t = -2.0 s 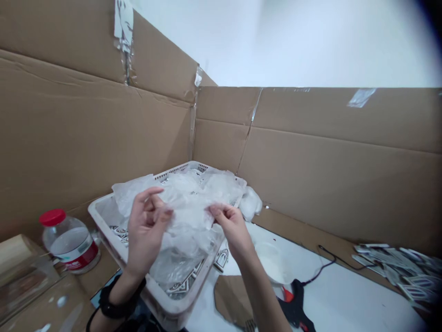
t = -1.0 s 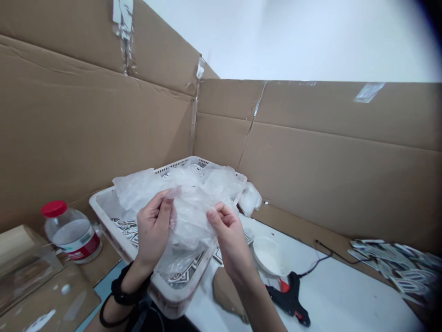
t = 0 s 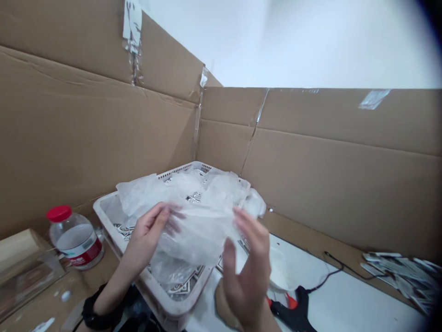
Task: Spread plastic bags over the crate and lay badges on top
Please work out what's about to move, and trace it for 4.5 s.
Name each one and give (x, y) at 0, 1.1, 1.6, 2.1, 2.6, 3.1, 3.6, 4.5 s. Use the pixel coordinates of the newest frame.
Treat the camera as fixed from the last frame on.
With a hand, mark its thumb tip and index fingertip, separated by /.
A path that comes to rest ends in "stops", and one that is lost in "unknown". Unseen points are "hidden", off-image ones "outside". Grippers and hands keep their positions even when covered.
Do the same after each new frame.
clear plastic bag: (197, 231) (175, 177) hidden hidden hidden hidden hidden hidden
clear plastic bag: (228, 189) (228, 189) (235, 188) (264, 187) (219, 151) (200, 168) hidden hidden
clear plastic bag: hidden hidden hidden hidden (249, 244) (246, 236) (244, 200) (185, 158)
left hand: (171, 206)/(177, 209) (201, 206)/(208, 192) (226, 181)/(219, 182) (232, 179)/(238, 188) (213, 157)/(212, 154) (235, 184)/(235, 185) (242, 197)/(232, 178) (182, 154)/(174, 159)
right hand: (231, 245)/(234, 221) (235, 206)/(232, 211) (245, 186)/(242, 192) (249, 196)/(243, 204) (259, 229)/(268, 242) (255, 226)/(265, 236) (264, 192)/(261, 196) (226, 149)/(226, 162)

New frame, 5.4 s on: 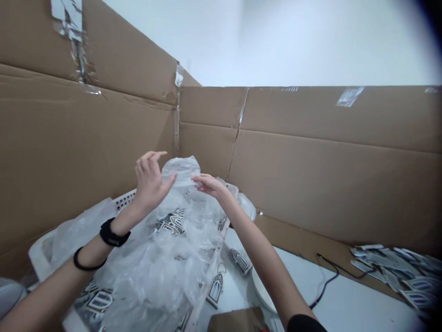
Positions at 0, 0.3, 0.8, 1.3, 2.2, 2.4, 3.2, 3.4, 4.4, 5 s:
clear plastic bag: (181, 172) (208, 166) (181, 189) (182, 190) (191, 171) (198, 175) (169, 186) (173, 185) (186, 185) (176, 184)
left hand: (177, 172)/(169, 158) (190, 224)/(186, 228) (169, 173)/(166, 178) (180, 185)/(180, 182) (167, 257)/(178, 240) (178, 229)/(175, 236) (153, 170)/(152, 174) (152, 170)/(150, 170) (177, 184)/(182, 193) (168, 178)/(166, 184)
right hand: (190, 176)/(191, 178) (209, 170)/(207, 169) (190, 191)/(195, 195) (186, 181)/(189, 189) (197, 163)/(195, 164) (199, 170)/(207, 159) (189, 191)/(191, 198) (192, 184)/(198, 190) (185, 188)/(186, 189) (176, 188)/(179, 187)

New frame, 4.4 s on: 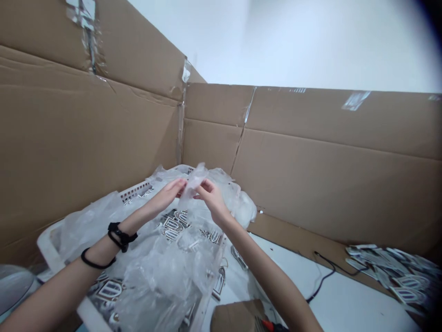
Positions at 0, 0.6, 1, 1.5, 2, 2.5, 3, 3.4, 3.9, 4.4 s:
clear plastic bag: (195, 181) (185, 179) (177, 178) (180, 176) (192, 170) (188, 176) (192, 168) (195, 182) hidden hidden
clear plastic bag: hidden hidden hidden hidden hidden hidden hidden (191, 256) (194, 253) (176, 224)
left hand: (186, 179)/(190, 188) (177, 173)/(174, 178) (168, 166)/(171, 175) (167, 166)/(170, 170) (179, 176)/(175, 184) (190, 186)/(177, 168) (173, 170)/(171, 184) (189, 264)/(189, 251) (183, 251)/(189, 246) (144, 202)/(150, 216)
right hand: (193, 183)/(193, 184) (185, 183)/(186, 182) (196, 183)/(199, 182) (186, 186)/(189, 192) (203, 177)/(208, 180) (200, 173)/(201, 179) (208, 164)/(206, 171) (197, 186)/(195, 180) (202, 256)/(203, 257) (209, 210)/(206, 232)

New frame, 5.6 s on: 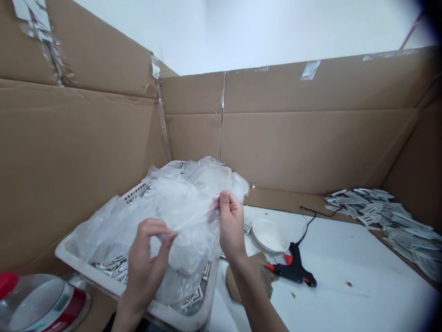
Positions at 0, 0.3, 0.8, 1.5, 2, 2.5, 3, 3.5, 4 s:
clear plastic bag: (193, 219) (193, 217) (198, 243) (174, 176) (178, 173) (178, 173) hidden hidden hidden
clear plastic bag: hidden hidden hidden (181, 254) (169, 230) (176, 223) (174, 208) (185, 220) (188, 228)
left hand: (172, 230)/(170, 232) (168, 235)/(170, 241) (168, 252)/(186, 252) (169, 246)/(176, 239) (142, 220)/(145, 223) (140, 229)/(151, 230) (130, 219)/(147, 207) (163, 223)/(166, 226) (166, 230)/(172, 231)
right hand: (222, 189)/(218, 206) (218, 193)/(206, 195) (227, 204)/(220, 216) (176, 177)/(173, 174) (184, 205)/(193, 213) (198, 197)/(196, 208) (195, 200)/(191, 205) (208, 195)/(211, 200) (203, 199)/(211, 202)

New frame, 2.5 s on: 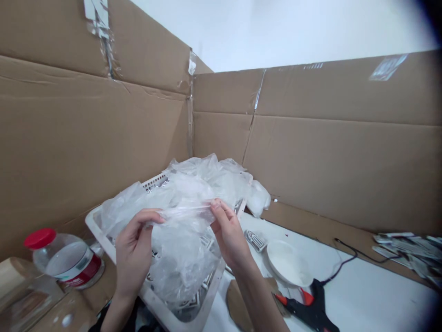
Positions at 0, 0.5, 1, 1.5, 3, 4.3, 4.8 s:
clear plastic bag: (185, 221) (186, 206) (195, 221) (196, 231) (171, 208) (202, 168) (196, 172)
clear plastic bag: hidden hidden hidden hidden (186, 266) (186, 266) (169, 233)
left hand: (151, 220)/(161, 223) (143, 208)/(161, 199) (173, 219)/(176, 222) (175, 226)/(180, 228) (144, 202)/(143, 206) (134, 207)/(132, 212) (142, 212)/(134, 232)
right hand: (212, 201)/(209, 211) (209, 204)/(203, 207) (224, 201)/(226, 207) (217, 205)/(225, 209) (203, 218)/(197, 211) (194, 172)/(197, 159) (183, 210)/(194, 220)

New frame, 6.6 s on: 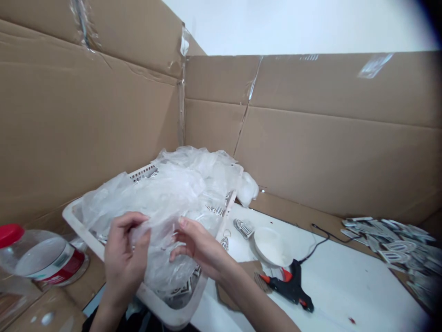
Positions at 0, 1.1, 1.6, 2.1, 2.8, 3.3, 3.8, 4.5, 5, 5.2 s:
clear plastic bag: (166, 235) (162, 240) (156, 236) hidden hidden hidden hidden hidden hidden hidden
bundle of plastic bags: (247, 188) (247, 188) (249, 186) (219, 195) (197, 223) (202, 227) (231, 217) (215, 214) (204, 211) (196, 222)
clear plastic bag: hidden hidden hidden hidden hidden hidden (156, 168) (176, 183) hidden hidden
clear plastic bag: hidden hidden hidden hidden hidden hidden hidden hidden (186, 186) (167, 185)
right hand: (176, 218)/(173, 226) (205, 211)/(195, 211) (249, 196)/(245, 185) (238, 205)/(239, 199) (190, 250)/(197, 195) (199, 224)/(192, 203) (224, 216)/(220, 213) unknown

